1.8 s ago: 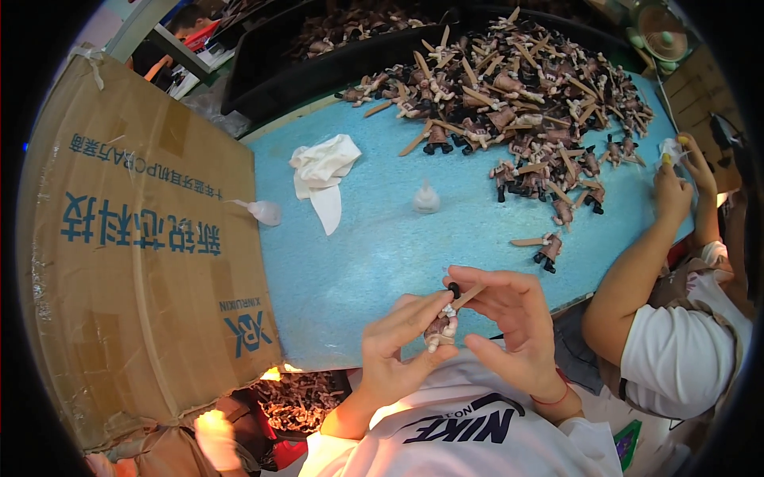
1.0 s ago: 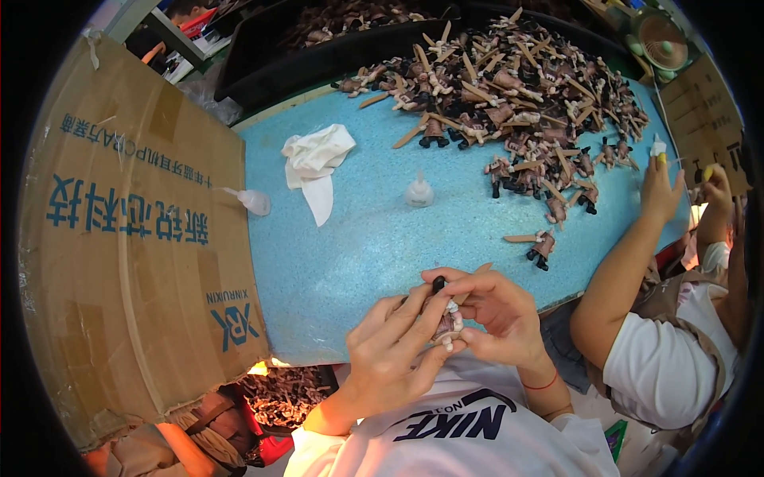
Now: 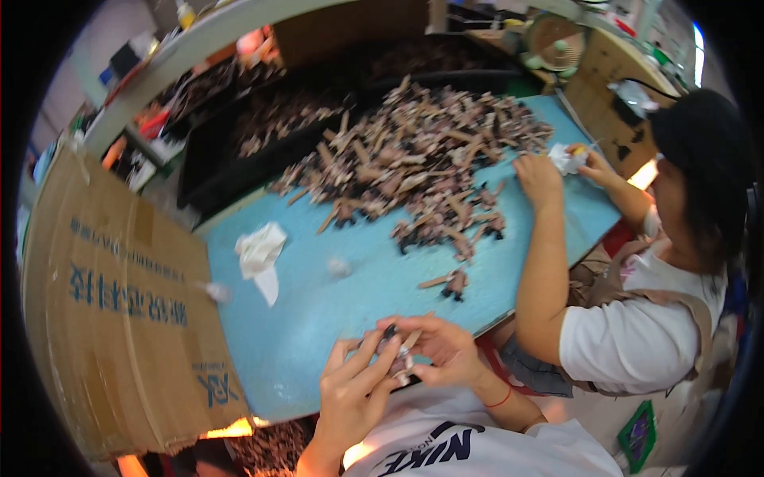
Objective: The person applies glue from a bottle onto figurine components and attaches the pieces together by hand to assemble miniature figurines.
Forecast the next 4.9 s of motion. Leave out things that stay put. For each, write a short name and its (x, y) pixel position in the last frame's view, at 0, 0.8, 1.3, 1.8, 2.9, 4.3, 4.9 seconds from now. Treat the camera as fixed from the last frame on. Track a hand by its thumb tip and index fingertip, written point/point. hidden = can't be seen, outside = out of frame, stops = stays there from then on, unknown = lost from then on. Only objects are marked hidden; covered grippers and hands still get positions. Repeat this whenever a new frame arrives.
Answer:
brown miniature figurine with sword: (401, 358) (406, 368) (388, 378) (376, 381) (411, 362) (413, 372) (444, 375)
left hand: (396, 384)/(398, 344) (400, 383)/(411, 354) (381, 386)/(389, 361) (367, 391)/(368, 365) (405, 377)/(408, 342) (406, 383)/(416, 354) (440, 396)/(442, 360)
right hand: (413, 371)/(394, 321) (414, 378)/(403, 328) (396, 387)/(384, 336) (385, 390)/(370, 339) (419, 372)/(420, 306) (426, 382)/(430, 307) (459, 385)/(463, 304)

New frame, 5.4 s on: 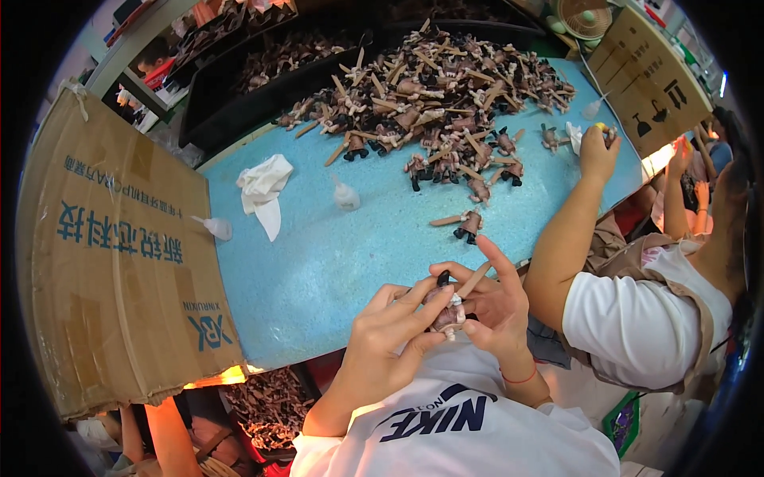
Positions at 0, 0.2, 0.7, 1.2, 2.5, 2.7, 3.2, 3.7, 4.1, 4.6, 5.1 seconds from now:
brown miniature figurine with sword: (449, 314) (429, 304) (435, 313) (442, 306) (231, 50) hidden hidden hidden hidden hidden hidden
brown miniature figurine with sword: (469, 224) (469, 224) (469, 224) (469, 224) (469, 224) (469, 224) (467, 215) (467, 216) (435, 237) (442, 220) (420, 229)
left hand: (441, 341)/(449, 290) (418, 323)/(431, 294) (390, 307)/(441, 304) (398, 295)/(453, 301) (236, 63)/(253, 60) (245, 108)/(251, 102) (346, 286)/(354, 268) (393, 300)/(397, 287) (395, 295)/(404, 279) (343, 344)/(338, 333) (190, 377)/(192, 368)
right hand: (457, 329)/(478, 237) (448, 327)/(465, 242) (435, 335)/(453, 284) (445, 326)/(459, 283) (443, 297)/(455, 242) (459, 284)/(468, 238) (469, 248)/(468, 227) (473, 242)/(471, 213) (445, 253)/(440, 231) (469, 242)/(448, 217) (430, 238)/(410, 226)

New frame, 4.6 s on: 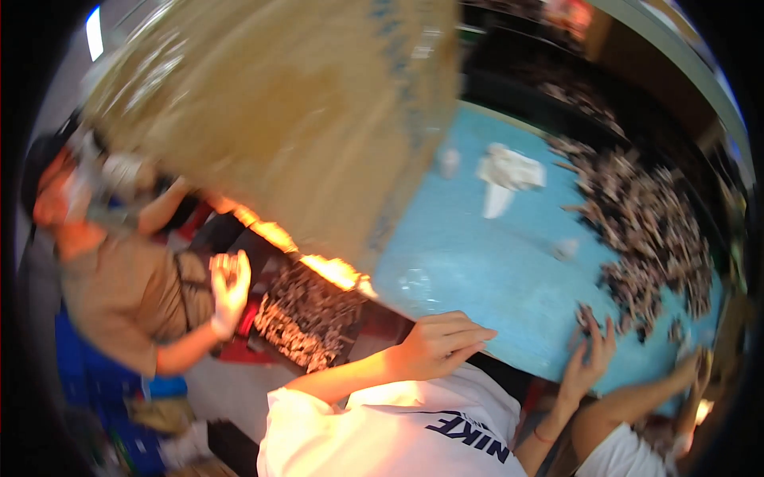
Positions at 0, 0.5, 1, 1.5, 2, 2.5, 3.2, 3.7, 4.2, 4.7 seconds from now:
brown miniature figurine with sword: (585, 317) (575, 315) (573, 319) (570, 322) (567, 327) (585, 318) (556, 339) (515, 315) (501, 316) (528, 320)
translucent glue bottle with long nozzle: (566, 249) (566, 249) (566, 249) (566, 249) (566, 249) (566, 249) (566, 249) (566, 249) (565, 263) (602, 357)
small tan disc piece: hidden hidden hidden hidden hidden (496, 301) (519, 285) stops
left hand: (480, 344)/(489, 335) (306, 245)/(315, 240) (339, 195)/(340, 183) (365, 170)/(364, 163) (286, 176)/(285, 175) (490, 293)/(494, 292) (531, 356)/(550, 320) (505, 326)/(505, 311) (490, 321)/(490, 312) (516, 332)/(516, 313)
right hand: (587, 347)/(595, 320) (585, 326)/(583, 307) (570, 318)/(561, 299) (555, 325)/(543, 310) (547, 335)/(537, 319) (589, 335)/(595, 321) (556, 329)/(555, 316) (556, 300)/(564, 282) (554, 269)/(567, 259) (591, 358)/(592, 351)

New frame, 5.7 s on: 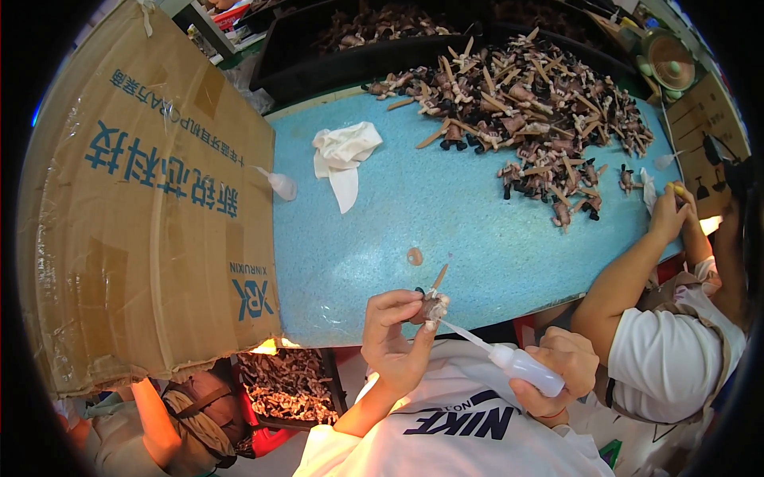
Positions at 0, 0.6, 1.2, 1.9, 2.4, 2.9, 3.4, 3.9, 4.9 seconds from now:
brown miniature figurine with sword: hidden (432, 309) (432, 310) (433, 311) (434, 313) (434, 317) (435, 319) (436, 320) (433, 326)

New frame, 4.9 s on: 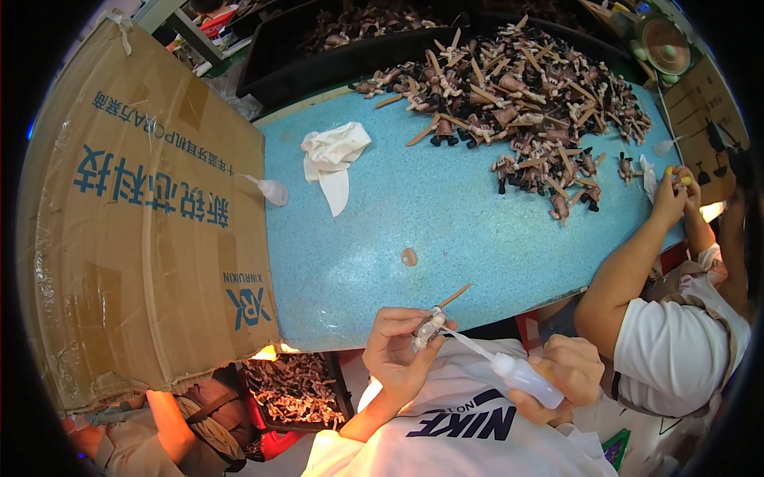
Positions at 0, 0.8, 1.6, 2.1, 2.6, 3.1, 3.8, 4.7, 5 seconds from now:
brown miniature figurine with sword: (429, 328) hidden (432, 325) (430, 326) (428, 325) (427, 323) (425, 322) (336, 303) (339, 302)
translucent glue bottle with long nozzle: (526, 379) (511, 388) (518, 389) (515, 385) (515, 378) (517, 376) (518, 373) (478, 218) (476, 222)
right hand: (501, 392)/(531, 367) (491, 400)/(516, 375) (495, 400)/(520, 376) (494, 397)/(521, 374) (492, 392)/(520, 365) (495, 385)/(522, 361) (499, 383)/(525, 359) (474, 237)/(480, 210) (484, 259)/(487, 237)

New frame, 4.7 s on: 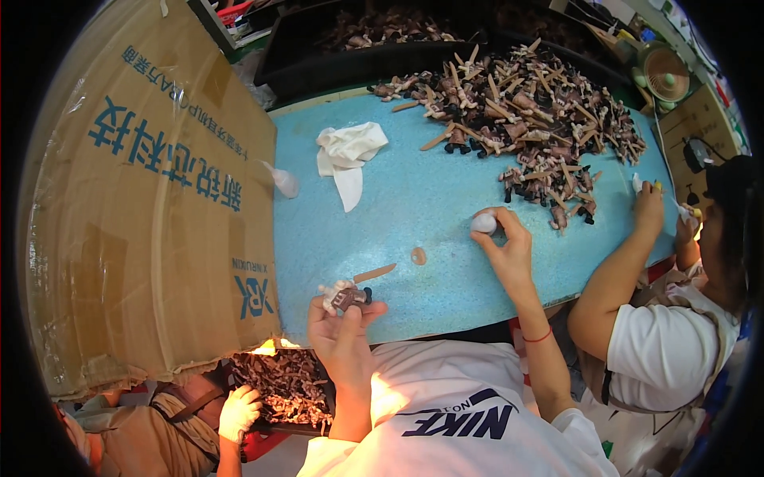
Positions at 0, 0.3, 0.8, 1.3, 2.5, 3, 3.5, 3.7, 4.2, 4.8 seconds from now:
brown miniature figurine with sword: (346, 298) (348, 297) (373, 309) (397, 307) (414, 313) (421, 315) (429, 318) (428, 316) (431, 315) (447, 329)
small tan disc piece: (419, 256) (419, 256) (423, 267) (463, 302) (465, 327) (446, 330) (443, 326) (442, 322) (444, 326) hidden
left hand: (351, 309)/(339, 293) (361, 308)/(339, 297) (385, 317)/(365, 308) (405, 318)/(390, 305) (405, 318)/(399, 315) (406, 320)/(407, 318) (416, 320)/(416, 320) (415, 316)/(414, 316) (418, 325)/(417, 308) (439, 348)/(436, 318)
right hand: (476, 242)/(483, 216) (487, 263)/(492, 241) (428, 269)/(429, 259) (463, 293)/(465, 291) (472, 327)/(459, 311) (455, 330)/(448, 318) (450, 324)/(453, 315) (451, 320)/(451, 313) (453, 326)/(453, 319) (466, 339)/(472, 295)

